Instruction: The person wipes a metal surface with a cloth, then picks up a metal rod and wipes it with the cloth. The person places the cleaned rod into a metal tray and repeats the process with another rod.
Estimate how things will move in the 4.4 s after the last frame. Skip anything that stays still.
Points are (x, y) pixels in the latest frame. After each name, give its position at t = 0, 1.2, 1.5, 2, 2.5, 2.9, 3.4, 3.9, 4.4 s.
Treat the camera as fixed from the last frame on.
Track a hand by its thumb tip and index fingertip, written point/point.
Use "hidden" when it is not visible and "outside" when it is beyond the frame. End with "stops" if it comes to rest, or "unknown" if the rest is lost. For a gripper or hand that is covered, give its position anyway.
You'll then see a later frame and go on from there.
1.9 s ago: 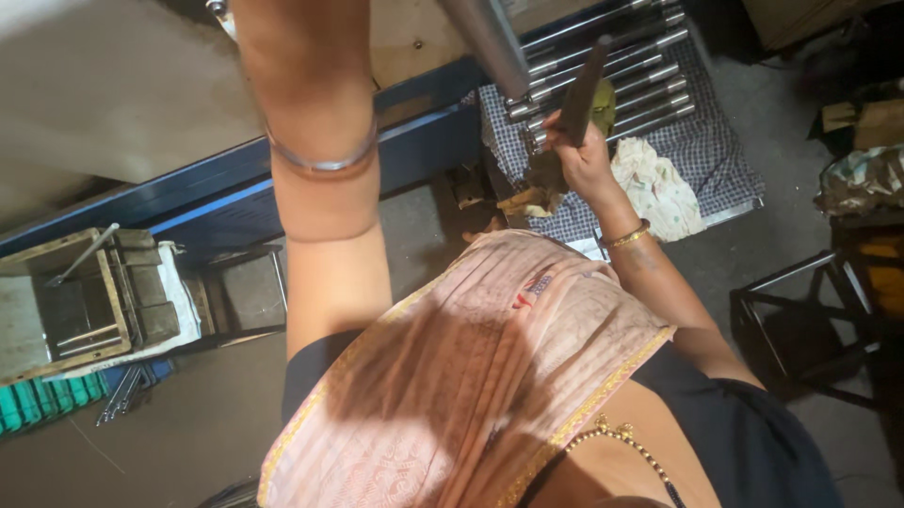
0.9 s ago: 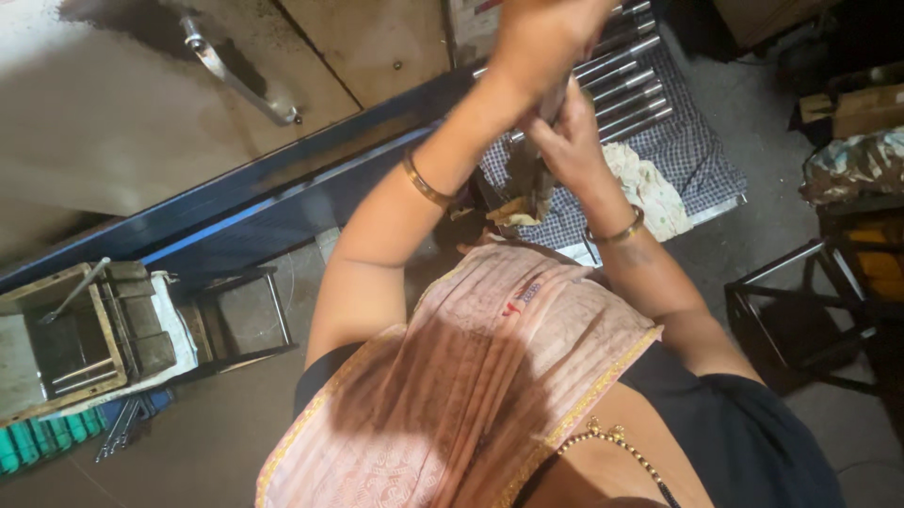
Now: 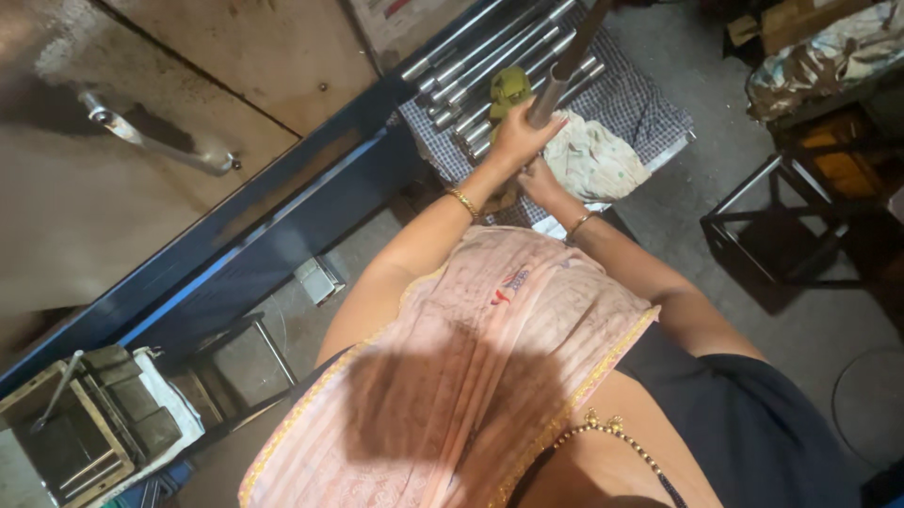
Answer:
hollow steel rod: (540, 113) (544, 139) (506, 180) (347, 298) (316, 295) (319, 333) (299, 493) outside outside
rag-wrapped cleaning stick: (561, 76) (591, 100) (607, 106) (556, 158) stops
left hand: (570, 116)/(558, 103) (523, 162)/(521, 161) (488, 199)/(483, 194) (370, 296)/(358, 291) (334, 283)/(305, 283) (328, 328)/(312, 324) (325, 441)/(283, 427) (321, 474)/(303, 461) (308, 476)/(291, 479)
right hand: (501, 166)/(503, 131) (619, 65)/(606, 67) (644, 59)/(631, 58) (645, 77)/(626, 75) (566, 47)/(598, 31) (369, 305)/(328, 275) outside outside outside

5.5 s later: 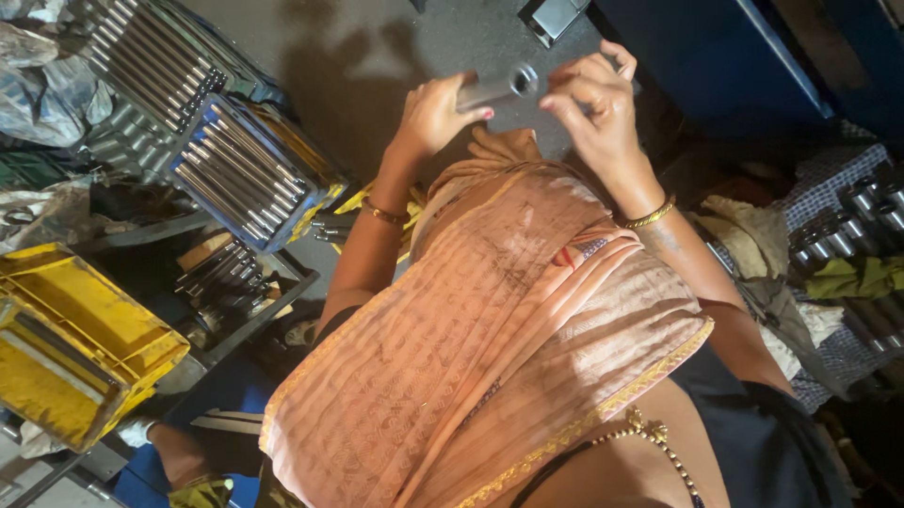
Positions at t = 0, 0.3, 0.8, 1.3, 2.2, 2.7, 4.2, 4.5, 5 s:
hollow steel rod: (473, 96) (426, 51) (478, 68) (491, 115) (512, 74) (512, 11) outside outside outside
left hand: (487, 114)/(472, 85) (444, 31)/(439, 39) (451, 16)/(463, 44) (504, 63)/(546, 66) (502, 49)/(514, 55) (490, 6)/(506, 7) outside/(370, 15) outside outside
right hand: (535, 107)/(550, 104) (552, 126)/(568, 57) (507, 137)/(525, 88) (479, 142)/(494, 89) (489, 103)/(519, 63) (509, 34)/outside outside outside outside

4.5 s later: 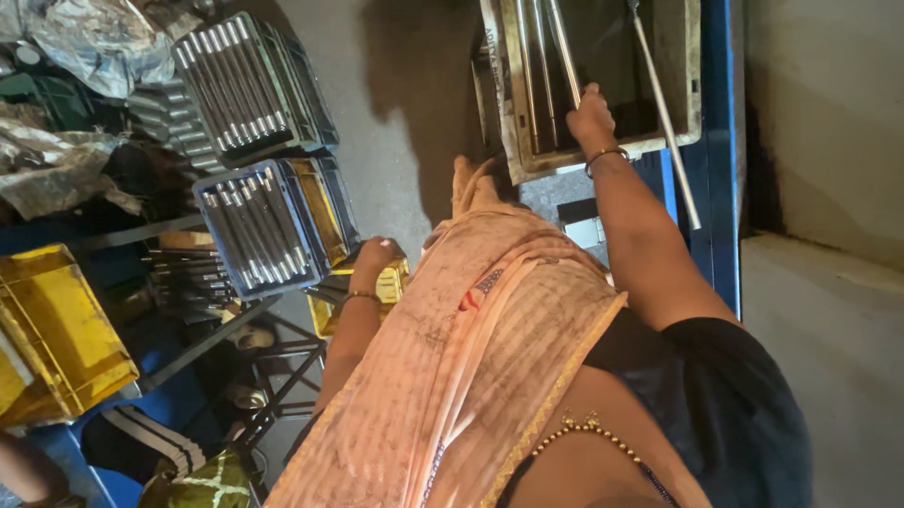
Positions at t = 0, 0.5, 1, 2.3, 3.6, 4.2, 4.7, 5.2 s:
hollow steel rod: (562, 42) (554, 55) (529, 93) stops
left hand: (400, 237)/(393, 235) (441, 182)/(438, 170) (513, 185)/(524, 135) (516, 317)/(546, 304) outside outside outside outside
right hand: (570, 112)/(587, 86) (560, 108)/(565, 94) (529, 195)/(549, 158) (525, 395)/(542, 390) outside outside outside outside

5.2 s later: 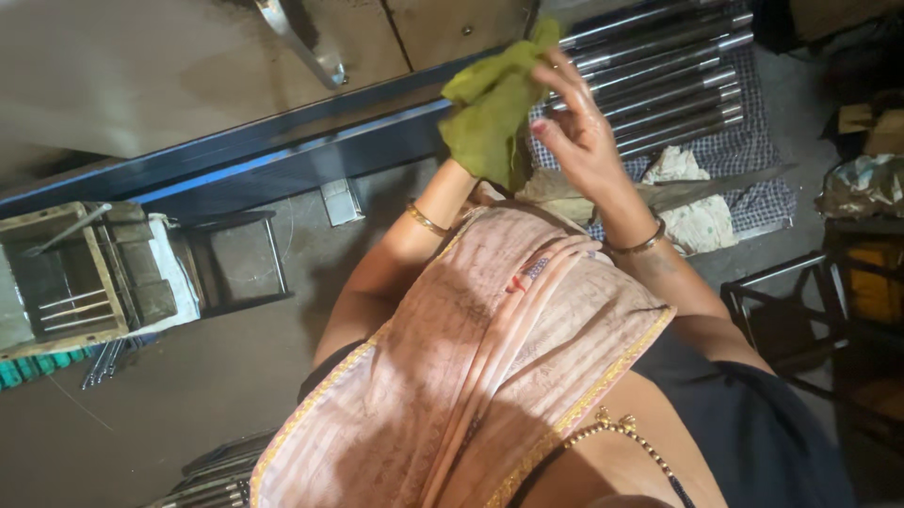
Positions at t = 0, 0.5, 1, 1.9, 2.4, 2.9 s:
green cloth: (497, 106) (536, 110) (524, 83) (485, 83) outside hidden
left hand: (541, 121)/(552, 97) (554, 131)/(557, 101) (457, 63)/(452, 12) (466, 66)/(459, 51) outside unknown
right hand: (531, 126)/(534, 76) (570, 83)/(561, 72) (544, 90)/(553, 50) (462, 163)/(472, 67) (442, 52)/(414, 0) unknown

